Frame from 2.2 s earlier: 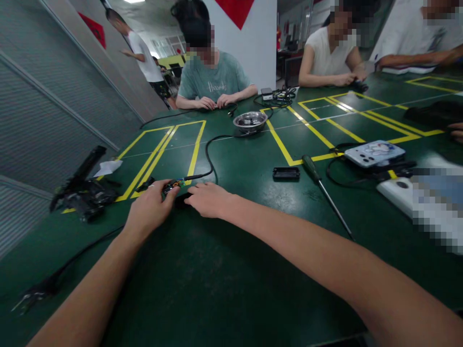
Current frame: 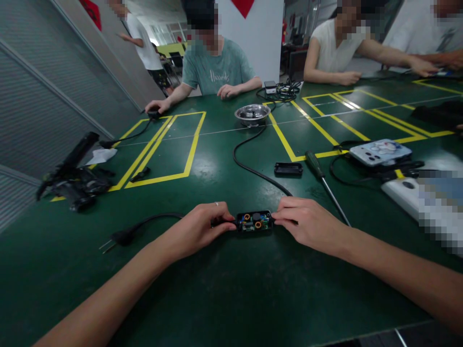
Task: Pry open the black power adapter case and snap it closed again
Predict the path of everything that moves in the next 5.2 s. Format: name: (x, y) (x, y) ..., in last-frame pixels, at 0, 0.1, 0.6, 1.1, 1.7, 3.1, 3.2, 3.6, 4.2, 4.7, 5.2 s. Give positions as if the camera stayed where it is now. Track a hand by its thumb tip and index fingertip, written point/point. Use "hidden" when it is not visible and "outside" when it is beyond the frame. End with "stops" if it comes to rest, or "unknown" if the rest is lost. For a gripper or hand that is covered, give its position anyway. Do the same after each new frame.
black adapter top cover: (288, 170) (288, 170) (288, 170) (287, 170) (296, 162) (250, 213) (255, 212) (255, 212) (262, 209) stops
green-handled screwdriver: (323, 179) (323, 179) (323, 179) (323, 179) (323, 179) (323, 179) (323, 179) (322, 179) (342, 143) (345, 153) (353, 151)
left hand: (234, 225)/(231, 227) (235, 225)/(232, 227) (229, 219)/(231, 222) (230, 221)/(235, 220) (229, 221)/(234, 219) (227, 216)/(234, 198) (227, 208)/(230, 182) (262, 229)/(263, 195) (250, 228)/(268, 217) (254, 229)/(269, 216) (257, 229)/(269, 215)
right hand: (278, 221)/(271, 222) (278, 221)/(271, 222) (275, 218)/(268, 217) (293, 182)/(289, 168) (302, 167)/(298, 160) (265, 216)/(261, 186) (284, 184)/(284, 171) (307, 173)/(322, 175) (340, 135)/(341, 139) (327, 153)/(336, 147) (346, 148)/(350, 145)

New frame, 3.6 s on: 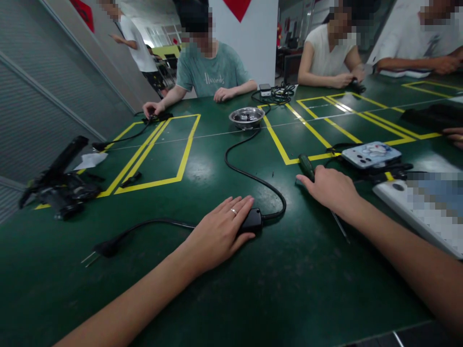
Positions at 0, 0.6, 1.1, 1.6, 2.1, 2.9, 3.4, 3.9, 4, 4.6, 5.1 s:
green-handled screwdriver: (315, 183) (332, 148) (334, 158) (343, 156) (330, 168) (329, 167) (327, 168) (324, 166) (322, 165) (318, 161) (338, 155)
left hand: (255, 235)/(256, 200) (243, 234)/(261, 223) (247, 235)/(262, 221) (249, 235)/(262, 220) (249, 233)/(260, 217) stops
right hand: (300, 177)/(315, 178) (330, 140)/(332, 144) (318, 158)/(326, 152) (336, 153)/(340, 150) (328, 163)/(332, 162) (325, 164)/(327, 162) (318, 159)/(319, 165) (326, 152)/(316, 158) (328, 152)/(317, 155) (321, 151)/(313, 152) (345, 138)/(337, 150)

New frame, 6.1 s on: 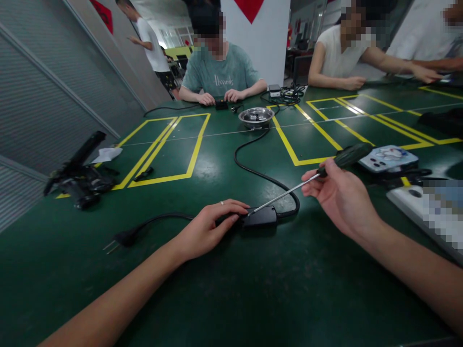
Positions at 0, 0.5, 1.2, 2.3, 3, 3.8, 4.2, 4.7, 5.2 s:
adapter circuit board with black power cord: (259, 218) (259, 218) (259, 218) (260, 218) (259, 217) (259, 217) (256, 217) (183, 181) (181, 176)
black adapter bottom shell: (260, 227) (260, 227) (260, 227) (260, 227) (259, 225) (259, 225) (260, 225) (185, 186) (183, 181)
black adapter top cover: (260, 216) (260, 216) (260, 215) (261, 216) (260, 216) (260, 215) (259, 215) (183, 179) (181, 173)
green-handled screwdriver: (322, 172) (317, 177) (319, 178) (324, 184) (320, 182) (344, 157) (318, 192) (323, 190) (323, 193)
left hand: (237, 217)/(249, 216) (236, 215)/(249, 216) (245, 233)/(249, 217) (246, 231)/(250, 217) (243, 218)/(255, 215) (242, 217)/(251, 216) (251, 229)/(262, 210) (187, 188)/(187, 173) (190, 184)/(186, 170)
right hand: (328, 159)/(319, 168) (315, 171)/(311, 175) (314, 178)/(316, 173) (313, 181)/(308, 182) (316, 181)/(307, 170) (342, 148)/(334, 152) (311, 180)/(315, 170) (315, 183)/(322, 177) (315, 172)/(325, 154)

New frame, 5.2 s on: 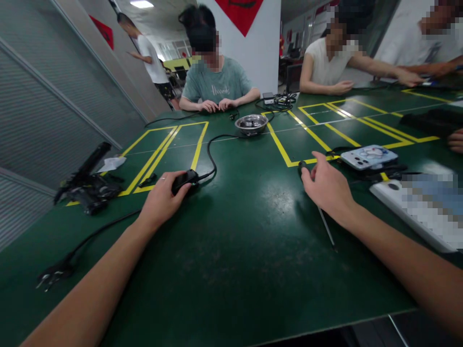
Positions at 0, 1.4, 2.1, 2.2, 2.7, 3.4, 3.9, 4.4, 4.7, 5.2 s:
adapter circuit board with black power cord: (184, 180) (185, 185) (185, 185) (185, 185) (181, 185) (182, 188) (176, 181) (165, 178) (166, 178) (192, 182)
black adapter bottom shell: (186, 185) (186, 190) (186, 190) (186, 190) (183, 189) (184, 190) (184, 185) (184, 185) (181, 186) (245, 212)
black adapter top cover: (184, 177) (279, 188) (292, 184) (296, 182) (302, 180) (291, 163) (280, 173) (286, 171) stops
left hand: (192, 187)/(189, 174) (237, 223)/(241, 206) (233, 208)/(235, 201) (232, 207)/(234, 200) (187, 188)/(185, 180) (187, 190)/(180, 182) (181, 183)/(174, 177) (170, 180)/(166, 175) (167, 180)/(164, 176) (192, 185)/(187, 180)
right hand: (304, 172)/(312, 155) (286, 184)/(281, 180) (298, 169)/(281, 177) (300, 167)/(284, 175) (309, 166)/(292, 170) (295, 150)/(283, 154) (281, 175)/(276, 166) (202, 196)/(198, 187) (185, 196)/(179, 196) (259, 221)/(241, 218)

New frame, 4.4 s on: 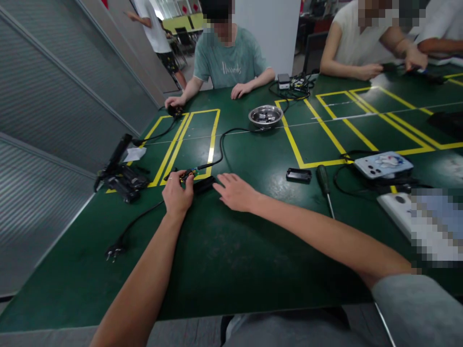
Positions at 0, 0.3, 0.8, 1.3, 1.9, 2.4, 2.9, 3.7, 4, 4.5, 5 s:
adapter circuit board with black power cord: (186, 174) (187, 174) (211, 180) (245, 196) (271, 222) (268, 217) (269, 217) (266, 217) (265, 217) (265, 216) (264, 211)
black adapter bottom shell: (205, 184) (202, 184) (260, 213) (267, 225) (271, 228) (269, 221) (270, 221) (265, 222) (265, 221) (265, 220) (264, 215)
left hand: (192, 177)/(187, 172) (189, 177)/(185, 172) (212, 184)/(207, 178) (245, 203)/(240, 193) (269, 241)/(269, 217) (264, 227)/(267, 214) (262, 226)/(267, 214) (249, 219)/(253, 220) (249, 220)/(252, 219) (247, 219)/(252, 216) (247, 215)/(252, 211)
right hand: (221, 195)/(216, 185) (206, 194)/(200, 191) (271, 220)/(255, 216) (276, 236)/(266, 225) (290, 220)/(279, 214) (286, 218)/(276, 210) (288, 218)/(280, 214) (289, 217)/(281, 216) (289, 217)/(280, 215) (287, 217)/(278, 213) (285, 212)/(278, 208)

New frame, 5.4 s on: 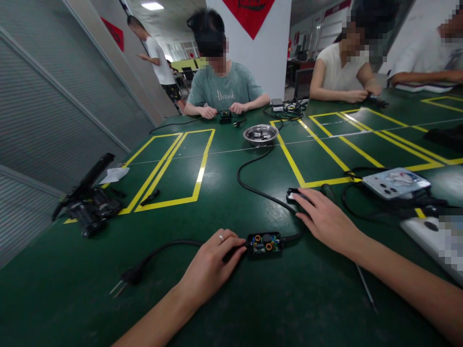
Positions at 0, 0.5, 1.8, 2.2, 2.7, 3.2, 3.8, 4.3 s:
adapter circuit board with black power cord: (264, 243) (261, 241) (263, 241) (263, 240) (262, 241) (260, 242) (266, 252) (266, 244)
black adapter bottom shell: (264, 252) (261, 250) (264, 254) (264, 253) (263, 254) (256, 256) (269, 262) (273, 252)
black adapter top cover: (296, 196) (302, 203) (316, 204) (321, 199) (301, 225) (260, 247) (267, 250) (271, 241)
left hand: (241, 250)/(248, 244) (240, 248)/(245, 242) (241, 249)/(245, 242) (241, 250)/(245, 242) (242, 250)/(246, 242) (241, 249)/(246, 242) (257, 248)/(258, 219) (277, 257)/(275, 225)
right hand: (299, 216)/(293, 200) (309, 212)/(304, 203) (316, 209)/(314, 195) (331, 197)/(323, 182) (302, 233)/(298, 211) (265, 254)/(257, 231) (335, 194)/(342, 192) (329, 208)/(345, 195)

